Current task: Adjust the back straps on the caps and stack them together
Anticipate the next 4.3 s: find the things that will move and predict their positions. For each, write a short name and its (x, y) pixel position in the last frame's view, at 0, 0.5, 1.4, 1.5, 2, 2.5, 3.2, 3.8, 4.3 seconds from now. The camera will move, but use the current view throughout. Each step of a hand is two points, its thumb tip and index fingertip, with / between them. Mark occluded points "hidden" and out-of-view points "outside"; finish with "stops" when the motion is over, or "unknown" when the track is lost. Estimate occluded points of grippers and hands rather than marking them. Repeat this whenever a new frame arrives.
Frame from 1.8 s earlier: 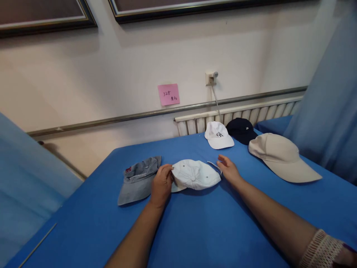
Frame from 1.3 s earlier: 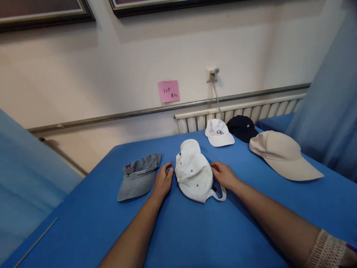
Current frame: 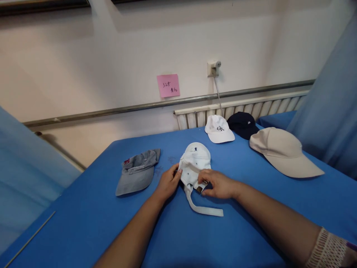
left hand: (182, 170)/(185, 164) (178, 169)/(178, 162) (202, 217)/(205, 217) (199, 213)/(200, 214) (186, 176)/(186, 180) (190, 178)/(188, 182) (195, 183)/(194, 186) stops
right hand: (204, 196)/(200, 186) (204, 188)/(200, 185) (204, 193)/(196, 189) (205, 194)/(196, 191) (204, 197)/(198, 193) (202, 183)/(201, 181) (202, 182)/(202, 180) (202, 184)/(201, 181) (202, 186)/(201, 183)

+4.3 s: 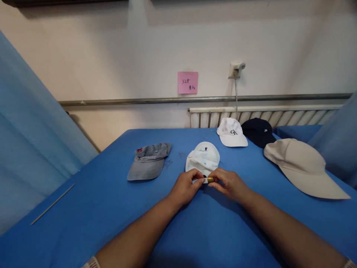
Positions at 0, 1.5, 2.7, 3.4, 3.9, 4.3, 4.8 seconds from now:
left hand: (204, 180)/(204, 182) (203, 184)/(206, 182) (205, 184)/(203, 184) (202, 193)/(204, 187) (203, 216)/(206, 205) (203, 185)/(203, 186) (204, 178)/(204, 176)

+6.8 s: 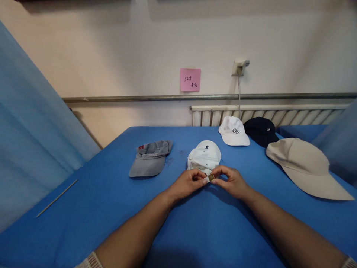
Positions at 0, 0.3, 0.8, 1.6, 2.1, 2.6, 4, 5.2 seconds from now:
left hand: (210, 182)/(209, 181) (210, 182)/(205, 182) (203, 181)/(203, 182) (208, 180)/(207, 183) (209, 182)/(209, 178) (207, 181)/(204, 179) (205, 179)/(205, 173) (208, 177)/(209, 174)
right hand: (212, 181)/(212, 178) (212, 181)/(212, 178) (213, 179)/(213, 175) (212, 181)/(211, 177) (210, 179)/(209, 174) (211, 175)/(210, 172) (213, 175)/(212, 174) (215, 170)/(219, 157)

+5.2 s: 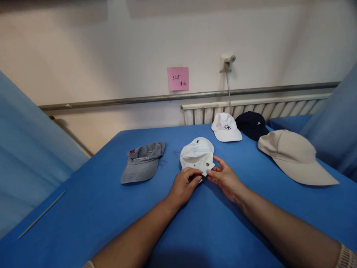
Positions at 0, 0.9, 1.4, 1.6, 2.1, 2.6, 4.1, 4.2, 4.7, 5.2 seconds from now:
left hand: (201, 177)/(203, 174) (197, 180)/(199, 179) (196, 179)/(199, 180) (196, 180)/(199, 182) (196, 180)/(196, 183) (196, 179)/(197, 183) (195, 181)/(200, 181) (194, 181)/(199, 179) (194, 181)/(200, 181) (197, 182)/(199, 186)
right hand: (207, 170)/(211, 156) (204, 183)/(202, 177) (203, 180)/(202, 178) (205, 177)/(203, 179) (206, 174)/(204, 178) (207, 174)/(203, 177) (205, 177)/(205, 174) (205, 178)/(205, 174) (204, 175)/(206, 176) (204, 175)/(205, 175)

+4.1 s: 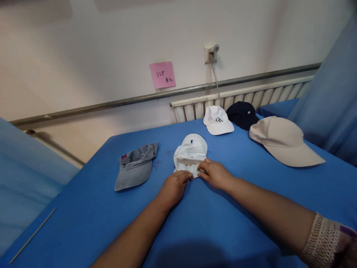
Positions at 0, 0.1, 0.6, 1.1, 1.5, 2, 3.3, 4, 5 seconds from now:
left hand: (190, 180)/(195, 179) (189, 180)/(194, 177) (189, 179)/(195, 179) (192, 181)/(195, 184) (191, 180)/(194, 180) (191, 175)/(192, 177) (186, 168)/(186, 174) (187, 187)/(198, 174) (190, 175)/(195, 174)
right hand: (200, 174)/(200, 171) (200, 175)/(200, 171) (199, 172)/(201, 173) (199, 172)/(200, 172) (200, 168)/(201, 170) (202, 161)/(204, 162) (196, 172)/(194, 169) stops

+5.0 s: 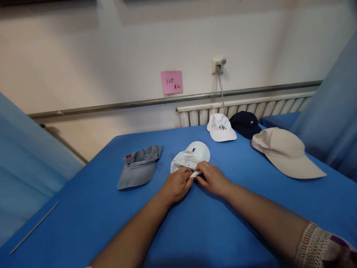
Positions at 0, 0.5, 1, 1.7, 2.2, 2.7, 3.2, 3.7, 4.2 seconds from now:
left hand: (194, 178)/(198, 177) (195, 177)/(196, 181) (193, 189)/(197, 183) (193, 182)/(188, 182) (191, 174)/(187, 176) (190, 175)/(184, 181) (190, 173)/(185, 180) (190, 179)/(190, 177) (187, 179)/(189, 180)

